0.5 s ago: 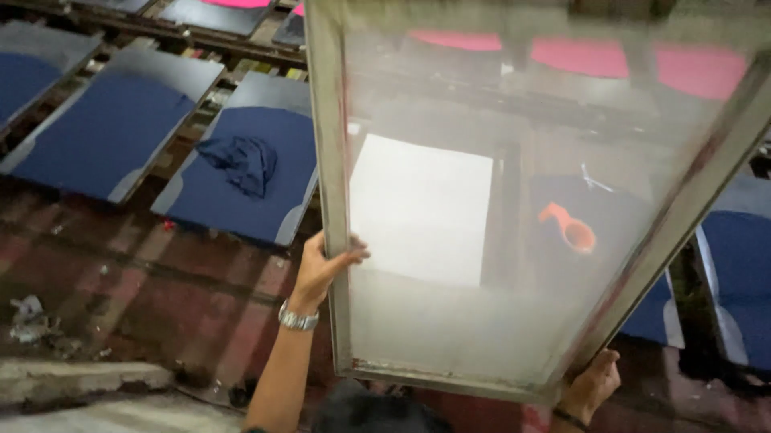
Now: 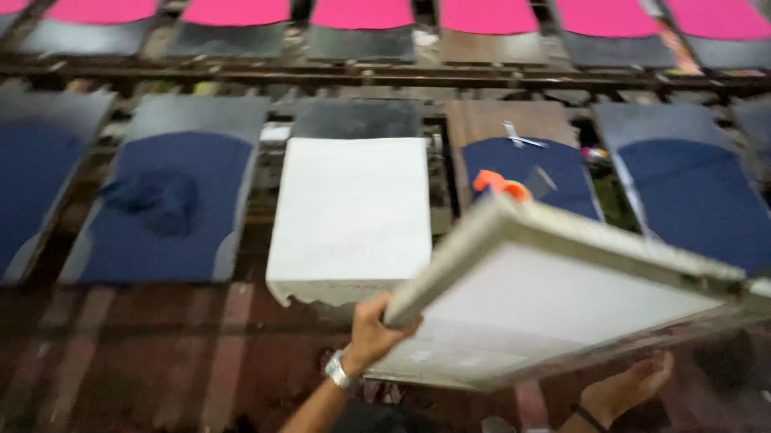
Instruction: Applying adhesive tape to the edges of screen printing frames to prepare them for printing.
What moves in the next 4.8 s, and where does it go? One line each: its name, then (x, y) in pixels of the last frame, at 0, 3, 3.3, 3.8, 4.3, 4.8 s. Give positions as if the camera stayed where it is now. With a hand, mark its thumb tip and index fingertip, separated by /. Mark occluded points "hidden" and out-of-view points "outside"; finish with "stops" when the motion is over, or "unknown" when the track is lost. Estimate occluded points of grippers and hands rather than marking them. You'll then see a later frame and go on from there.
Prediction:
metal screen printing frame: (548, 307) outside outside outside outside outside
metal screen printing frame: hidden hidden hidden hidden (297, 380) (275, 384)
left hand: (419, 322)/(397, 321) (390, 373)/(394, 364) (357, 394)/(359, 388) (316, 382)/(325, 373) (232, 372)/(267, 350) (160, 366)/(164, 353)
right hand: (661, 370)/(652, 364) outside outside outside outside outside

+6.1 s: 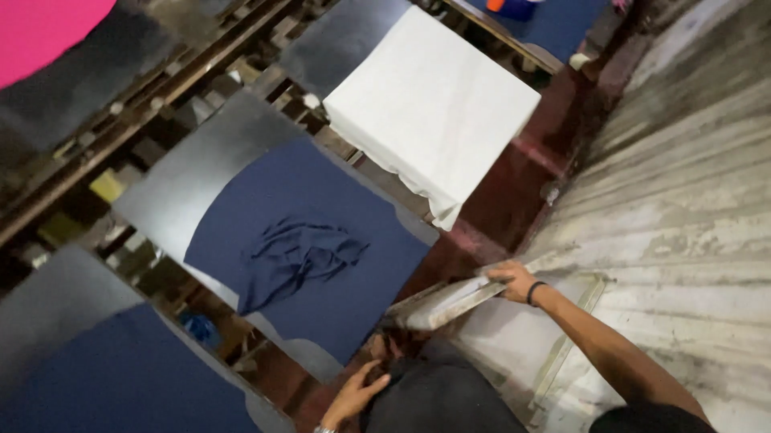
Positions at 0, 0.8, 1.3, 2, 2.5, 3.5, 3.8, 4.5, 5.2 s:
metal screen printing frame: (452, 301) (499, 240) (495, 264) (550, 289) (665, 213) (592, 257) (627, 183) outside (422, 75)
left hand: (389, 373)/(382, 361) (365, 358)/(365, 369) (371, 358)/(365, 364) (450, 309)/(451, 311) (522, 245)/(510, 239) (491, 286)/(477, 275) (549, 272)/(537, 221) (476, 119)/(471, 133) (383, 110)/(374, 138)
right hand: (486, 292)/(482, 273) (517, 248)/(526, 232) (517, 272)/(528, 287) (576, 297)/(582, 319) (743, 210)/(740, 227) (608, 259)/(611, 270) (671, 161)/(655, 168) (657, 47)/(673, 8) (466, 40)/(468, 36)

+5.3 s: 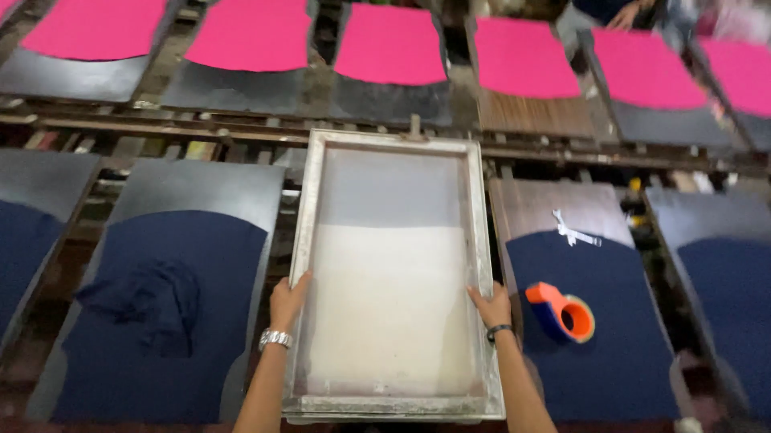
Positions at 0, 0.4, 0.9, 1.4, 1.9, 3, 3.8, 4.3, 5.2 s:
metal screen printing frame: (393, 274) (395, 257) stops
orange and blue tape dispenser: (561, 314) (557, 312) (475, 325) (425, 290) (509, 279) (562, 276) (563, 285) stops
strip of clear tape: hidden hidden hidden hidden (391, 282) (536, 310) (387, 296) (401, 275) (397, 286)
left hand: (313, 272)/(300, 282) (306, 308)/(304, 309) (434, 322)/(444, 318) (387, 286)/(389, 284) (309, 270)/(307, 269) (528, 298)/(526, 296) (331, 260)/(324, 267) (327, 273)/(323, 261) (329, 271)/(313, 250)
right hand: (467, 286)/(482, 285) (540, 329)/(560, 325) (495, 343)/(485, 322) (441, 322)/(436, 280) (527, 301)/(523, 268) (545, 283)/(566, 287) (470, 358)/(460, 341) (479, 281)/(480, 274) (463, 273)/(469, 259)

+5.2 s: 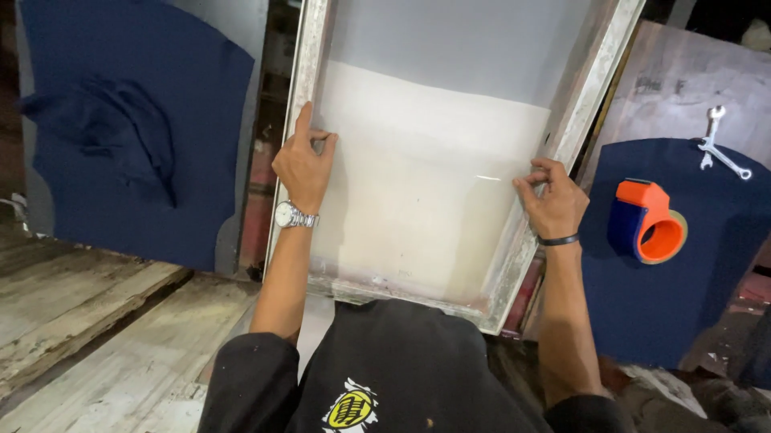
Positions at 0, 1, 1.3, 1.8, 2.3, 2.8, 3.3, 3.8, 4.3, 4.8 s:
orange and blue tape dispenser: (646, 224) (646, 224) (646, 224) (646, 224) (585, 216) (465, 253) (466, 182) (578, 182) (563, 193) (577, 181)
left hand: (333, 139)/(310, 106) (403, 173)/(398, 151) (375, 154)/(348, 121) (374, 148)/(333, 120) (384, 175)/(355, 151) (432, 260)/(439, 250) (413, 150)/(417, 157) (312, 94)/(315, 103) (308, 109)/(314, 117) (319, 97)/(322, 97)
right hand: (516, 180)/(534, 165) (421, 201)/(446, 168) (467, 181)/(514, 159) (564, 218)/(608, 214) (564, 236)/(596, 235) (468, 279)/(476, 252) (473, 222)/(482, 166) (592, 217)/(594, 172) (571, 225)/(584, 184) (580, 191)/(605, 180)

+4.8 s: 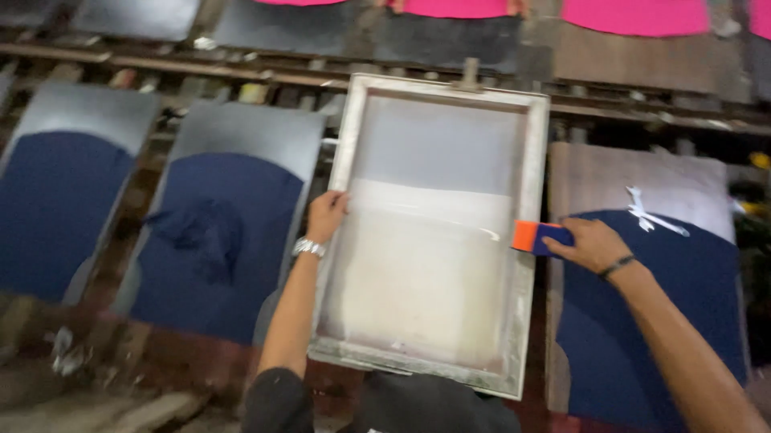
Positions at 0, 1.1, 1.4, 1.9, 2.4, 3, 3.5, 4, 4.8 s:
orange and blue tape dispenser: (542, 238) (613, 269) stops
strip of clear tape: (428, 221) (543, 304) (449, 319) (399, 262) (429, 236) (424, 227) (423, 220) stops
left hand: (345, 196)/(347, 198) (498, 279)/(518, 271) (447, 266)/(462, 268) (314, 240)/(318, 219) (340, 223)/(339, 204) (353, 215)/(348, 208) (353, 207)/(345, 187) (353, 211)/(346, 198) (346, 206)/(336, 196)
right hand: (545, 243)/(562, 235) (527, 315)/(550, 219) (413, 331)/(411, 280) (495, 308)/(487, 305) (524, 267)/(524, 258) (500, 239)/(505, 234) (500, 235)/(508, 215) (497, 235)/(509, 216) (492, 239)/(508, 212)

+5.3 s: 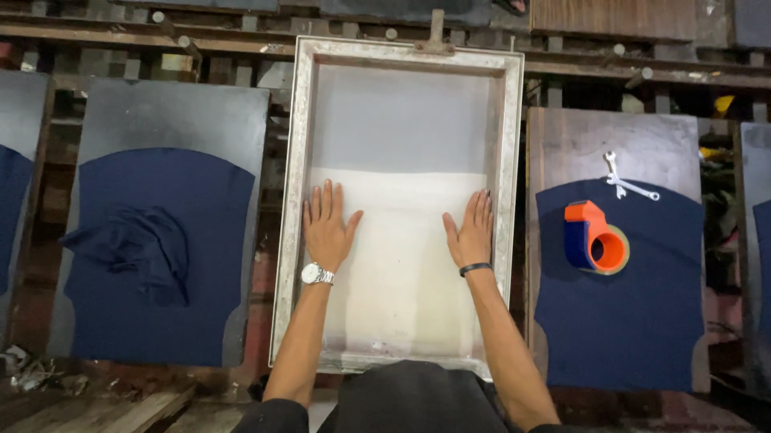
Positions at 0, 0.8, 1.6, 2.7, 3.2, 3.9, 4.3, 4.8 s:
orange and blue tape dispenser: (594, 239) (566, 238) (433, 273) (543, 211) (585, 215) (583, 231) stops
strip of clear tape: hidden hidden hidden (404, 203) (561, 380) (404, 309) (381, 234) (403, 191)
left hand: (362, 210)/(340, 187) (370, 248)/(351, 229) (390, 256)/(396, 257) (290, 194)/(294, 198) (547, 374)/(539, 378) (357, 309)/(357, 302) (275, 217)/(260, 196) (314, 185)/(291, 166)
right hand: (445, 216)/(475, 195) (555, 262)/(575, 252) (444, 310)/(456, 275) (548, 224)/(569, 212) (561, 221)/(586, 232) (444, 344)/(437, 332) (489, 253)/(488, 243) (498, 193)/(500, 186)

